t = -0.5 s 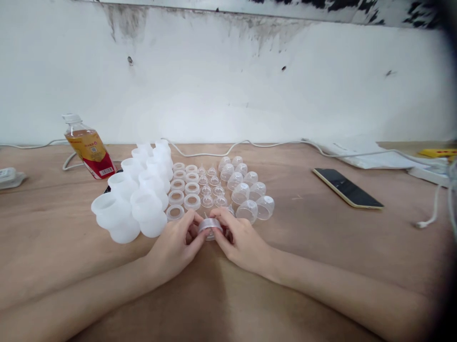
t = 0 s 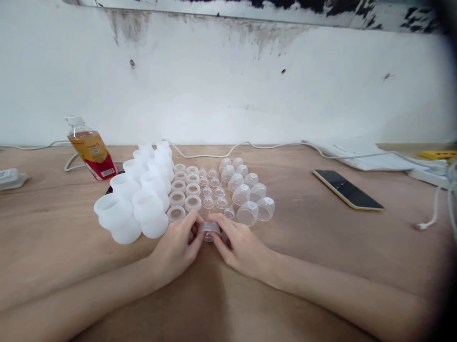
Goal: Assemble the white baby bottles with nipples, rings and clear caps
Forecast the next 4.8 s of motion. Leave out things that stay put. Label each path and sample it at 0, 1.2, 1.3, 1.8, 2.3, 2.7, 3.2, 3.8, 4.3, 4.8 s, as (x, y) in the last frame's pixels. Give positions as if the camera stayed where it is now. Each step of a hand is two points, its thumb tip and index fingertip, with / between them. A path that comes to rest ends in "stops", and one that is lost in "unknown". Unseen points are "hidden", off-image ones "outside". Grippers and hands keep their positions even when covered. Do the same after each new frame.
translucent screw ring: (209, 229) (208, 229) (207, 230) (212, 241) (211, 230) (210, 237) (210, 227) (209, 224) stops
clear silicone nipple: (209, 235) (207, 225) (207, 226) (211, 228) (210, 222) (210, 228) (209, 219) (208, 216) (206, 217) (208, 224)
left hand: (204, 230)/(204, 232) (202, 232)/(202, 230) (204, 232)/(203, 229) (205, 242)/(211, 238) (206, 232)/(209, 227) (204, 233)/(208, 231) (202, 231)/(207, 226) (200, 231)/(205, 223) (201, 225)/(203, 218) (204, 222)/(205, 217)
right hand: (215, 234)/(205, 227) (215, 233)/(202, 223) (213, 235)/(202, 223) (219, 243)/(207, 232) (216, 232)/(208, 226) (216, 232)/(211, 234) (217, 230)/(211, 227) (216, 231)/(208, 221) (213, 227)/(206, 216) (214, 225)/(209, 218)

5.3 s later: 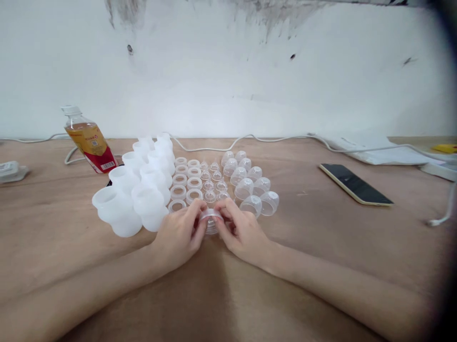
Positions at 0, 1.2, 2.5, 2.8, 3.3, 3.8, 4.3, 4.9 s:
translucent screw ring: (210, 219) (212, 222) (231, 199) (232, 202) (231, 211) (230, 212) (231, 215) (230, 218)
clear silicone nipple: (210, 219) (215, 209) (241, 198) (243, 201) (242, 210) (240, 210) (241, 213) (243, 214)
white baby bottle: (150, 207) (150, 207) (191, 208) (199, 218) (195, 221) (195, 221) (197, 224) (196, 225)
left hand: (204, 218)/(206, 214) (153, 206)/(143, 178) (199, 221)/(195, 201) (199, 228)/(198, 214) (197, 225)/(197, 216) (196, 231)/(195, 212) (198, 232)/(197, 213) (197, 234)/(196, 213)
right hand: (216, 220)/(214, 216) (219, 230)/(218, 198) (234, 205)/(238, 192) (231, 209)/(236, 192) (227, 226)/(224, 200) (229, 224)/(221, 202) (226, 223)/(220, 207) (227, 224)/(231, 213)

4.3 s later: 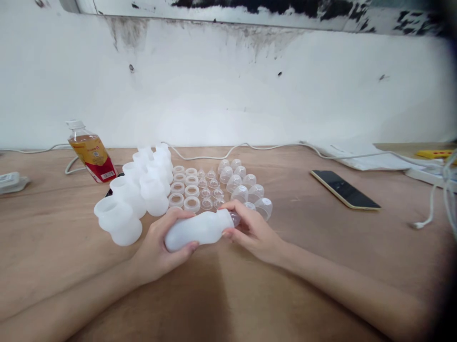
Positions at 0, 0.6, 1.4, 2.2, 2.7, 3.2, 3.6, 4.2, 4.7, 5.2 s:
translucent screw ring: (226, 221) (225, 224) (227, 225) (213, 202) (207, 196) (216, 204) (218, 207) (223, 210) (265, 146) (260, 148)
clear silicone nipple: (235, 219) (237, 221) (238, 219) (224, 197) (216, 189) (227, 201) (229, 202) (235, 205) (268, 139) (264, 140)
white baby bottle: (194, 231) (194, 232) (198, 235) (186, 217) (182, 212) (189, 218) (190, 221) (194, 224) (257, 160) (254, 161)
clear dome cap: (264, 208) (264, 208) (264, 208) (264, 210) (244, 188) (233, 202) (233, 203) (238, 205) (268, 140) (264, 141)
left hand: (195, 239)/(194, 220) (194, 241)/(193, 221) (195, 244)/(199, 222) (190, 224)/(182, 209) (184, 215)/(178, 207) (190, 224)/(185, 211) (193, 229)/(187, 213) (198, 240)/(188, 213) (197, 238)/(199, 227) (197, 237)/(199, 230)
right hand: (221, 230)/(216, 214) (222, 231)/(226, 220) (219, 220)/(226, 230) (269, 213)/(261, 204) (254, 188)/(245, 174) (241, 208)/(232, 187) (239, 214)/(231, 189) (242, 215)/(232, 189) (268, 141)/(268, 130) (260, 144)/(260, 134)

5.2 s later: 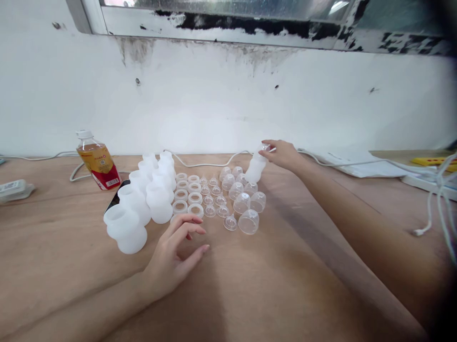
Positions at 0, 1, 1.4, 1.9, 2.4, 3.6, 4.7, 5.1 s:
translucent screw ring: hidden (179, 223) (179, 223) (179, 223) (185, 225) (195, 227) (200, 226) (202, 228)
clear silicone nipple: (230, 223) (230, 223) (230, 223) (230, 223) (229, 223) (222, 227) (215, 229) (208, 227)
left hand: (203, 245)/(205, 237) (203, 291)/(217, 244) (201, 291)/(215, 242) (200, 284)/(216, 244) (190, 251)/(200, 236) (197, 235)/(198, 213) (201, 236)/(201, 216) (202, 238)/(202, 218)
right hand: (260, 152)/(261, 143) (220, 284)/(209, 241) (222, 277)/(208, 239) (223, 276)/(208, 242) (241, 230)/(226, 219) (221, 230)/(219, 217) (214, 234)/(208, 220) (203, 230)/(205, 226)

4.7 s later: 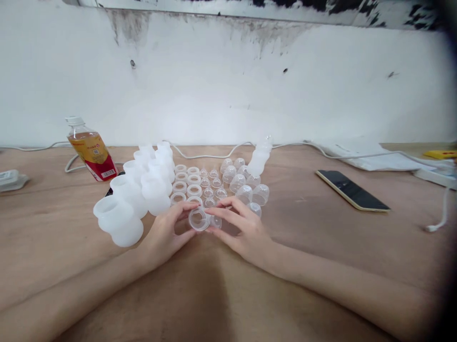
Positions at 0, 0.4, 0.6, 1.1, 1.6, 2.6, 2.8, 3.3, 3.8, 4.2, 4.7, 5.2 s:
translucent screw ring: (199, 219) (201, 222) (200, 222) (201, 222) (202, 224) (200, 229) (200, 228) (201, 230) (201, 221) stops
clear silicone nipple: (214, 222) (207, 221) (206, 221) (203, 221) (201, 222) (198, 222) (199, 221) (199, 220) (201, 223) stops
left hand: (200, 229)/(200, 209) (200, 231)/(201, 211) (199, 232)/(200, 211) (201, 232)/(200, 210) (192, 228)/(195, 227) (191, 230)/(193, 231) (190, 228)/(192, 228) (190, 229)/(193, 229) (195, 222)/(196, 217) (195, 224)/(194, 224) stops
right hand: (213, 228)/(206, 213) (201, 223)/(204, 219) (200, 229)/(198, 218) (204, 217)/(199, 214) (207, 228)/(202, 224) (209, 232)/(198, 225) (209, 230)/(199, 222) (208, 232)/(197, 220) (206, 222)/(198, 214) (205, 224)/(201, 222) stops

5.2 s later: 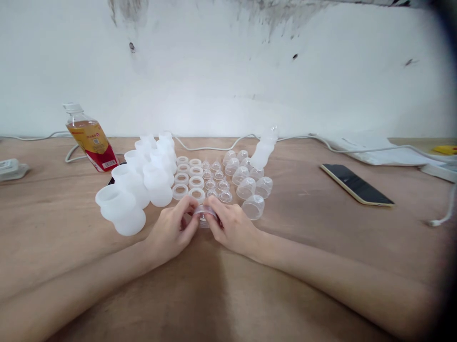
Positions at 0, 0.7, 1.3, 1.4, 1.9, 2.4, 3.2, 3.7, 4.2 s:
translucent screw ring: (204, 215) (203, 213) (206, 215) (206, 214) (202, 211) (202, 211) (206, 220) (208, 223) (212, 218)
clear silicone nipple: (204, 218) (202, 207) (204, 206) (204, 205) (201, 204) (202, 206) (213, 212) (219, 217) (222, 214)
white baby bottle: (121, 210) (121, 210) (121, 210) (121, 210) (121, 210) (121, 210) (121, 210) (121, 209) (171, 206)
left hand: (198, 214)/(198, 213) (193, 217)/(196, 218) (199, 221)/(201, 219) (197, 220)/(200, 218) (191, 215)/(195, 214) (196, 216)/(194, 215) (167, 230)/(164, 210) (134, 217)/(114, 214) (169, 223)/(165, 204)
right hand: (207, 213)/(204, 213) (211, 215)/(199, 208) (213, 214)/(205, 207) (212, 213)/(205, 207) (210, 215)/(201, 205) (210, 215)/(200, 204) (208, 232)/(204, 198) (213, 239)/(212, 216) (214, 235)/(214, 206)

